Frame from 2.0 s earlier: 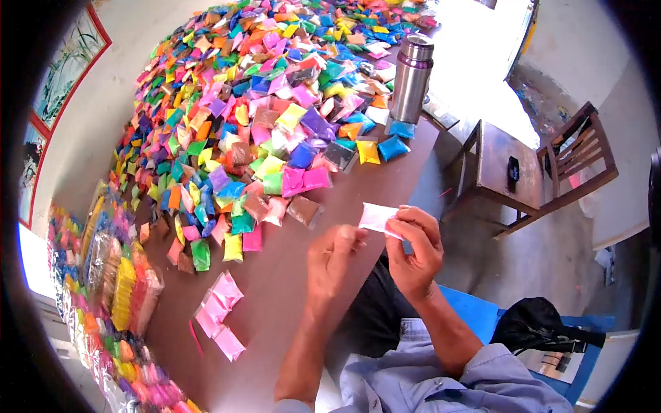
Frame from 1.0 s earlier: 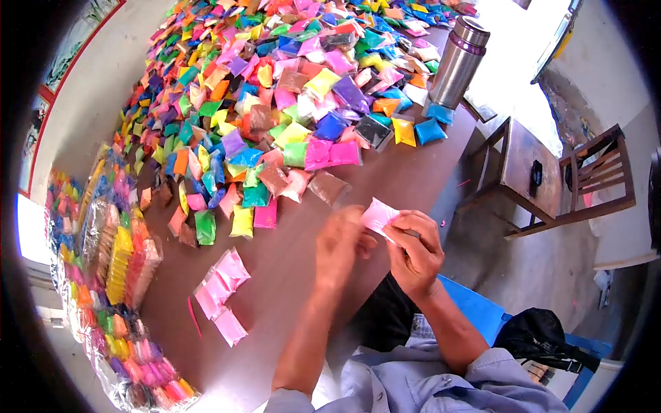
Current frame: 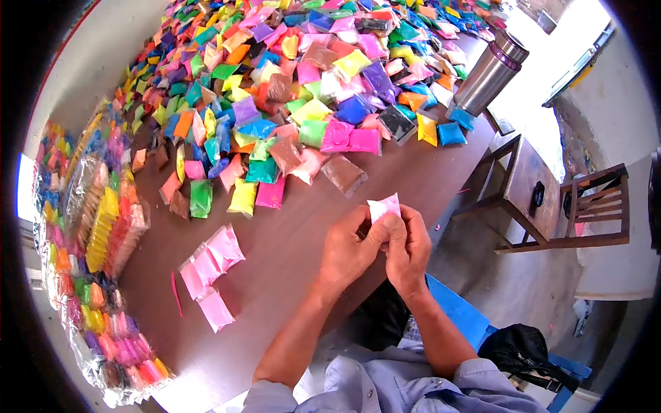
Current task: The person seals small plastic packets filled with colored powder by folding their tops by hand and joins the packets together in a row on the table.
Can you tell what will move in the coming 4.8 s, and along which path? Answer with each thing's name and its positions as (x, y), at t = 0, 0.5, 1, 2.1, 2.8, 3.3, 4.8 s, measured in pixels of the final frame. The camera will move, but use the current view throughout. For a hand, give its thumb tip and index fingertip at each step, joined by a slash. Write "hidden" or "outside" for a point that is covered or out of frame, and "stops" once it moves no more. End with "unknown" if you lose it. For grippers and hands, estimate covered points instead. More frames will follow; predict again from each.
pink powder packet: (385, 215) (383, 225) (375, 231) (368, 228) (372, 223) (368, 226) (377, 215)
left hand: (384, 213)/(378, 218) (348, 195)/(362, 217) (362, 202)/(363, 219) (376, 213)/(374, 212) (366, 209)/(365, 206) (365, 211)/(364, 212) (371, 213)/(369, 207)
right hand: (394, 218)/(391, 209) (389, 225)/(389, 215) (383, 232)/(383, 220) (378, 229)/(380, 216) (395, 217)/(387, 219) (383, 207)/(378, 210) (386, 209)/(384, 208)

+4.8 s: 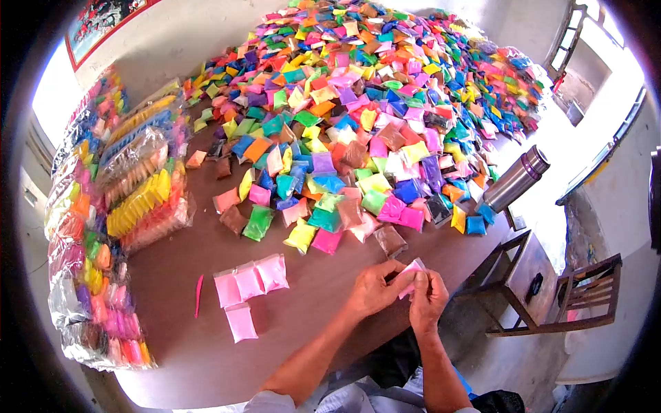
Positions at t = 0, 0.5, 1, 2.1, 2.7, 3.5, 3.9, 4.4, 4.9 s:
pink powder packet: (411, 278) (414, 272) (419, 270) (409, 277) (408, 281) (408, 277) (415, 272) (420, 269) (422, 264)

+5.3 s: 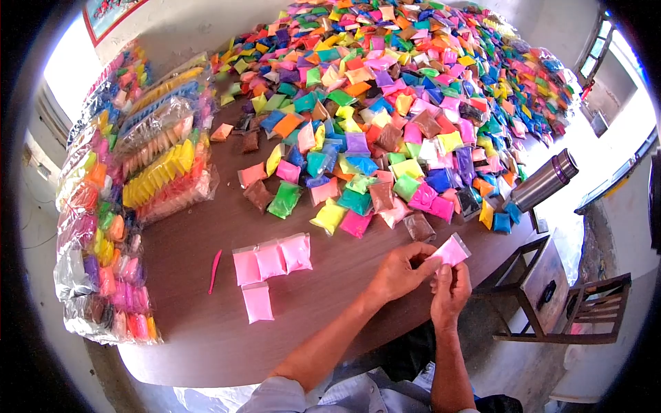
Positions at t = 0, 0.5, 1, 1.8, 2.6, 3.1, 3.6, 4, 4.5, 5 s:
pink powder packet: (449, 254) (447, 257) (441, 265) (433, 270) (441, 263) (443, 260) (447, 260) (450, 257) (445, 258) (443, 261)

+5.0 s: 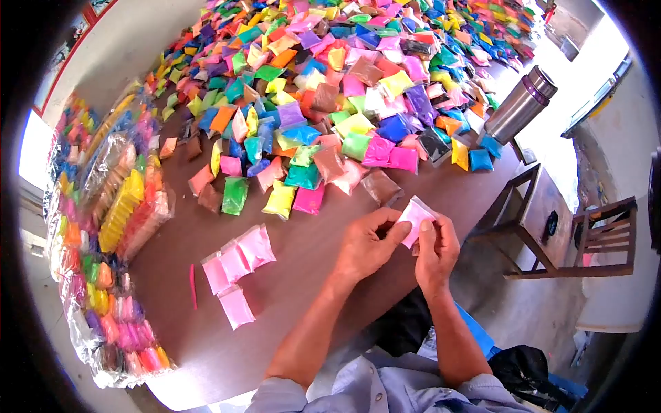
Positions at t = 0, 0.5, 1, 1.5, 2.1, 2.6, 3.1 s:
pink powder packet: (415, 220) (407, 229) (403, 235) (403, 229) (403, 233) (399, 241) (394, 285)
left hand: (406, 226)/(403, 220) (405, 224)/(405, 220) (403, 222)/(404, 221) (406, 228)/(402, 226) (405, 221)/(402, 222) (400, 224)/(402, 228) (386, 265)/(385, 277)
right hand: (422, 224)/(423, 219) (418, 226)/(417, 221) (415, 228)/(413, 227) (417, 224)/(415, 224) (413, 226)/(413, 226) (411, 231)/(412, 230) (402, 269)/(394, 265)

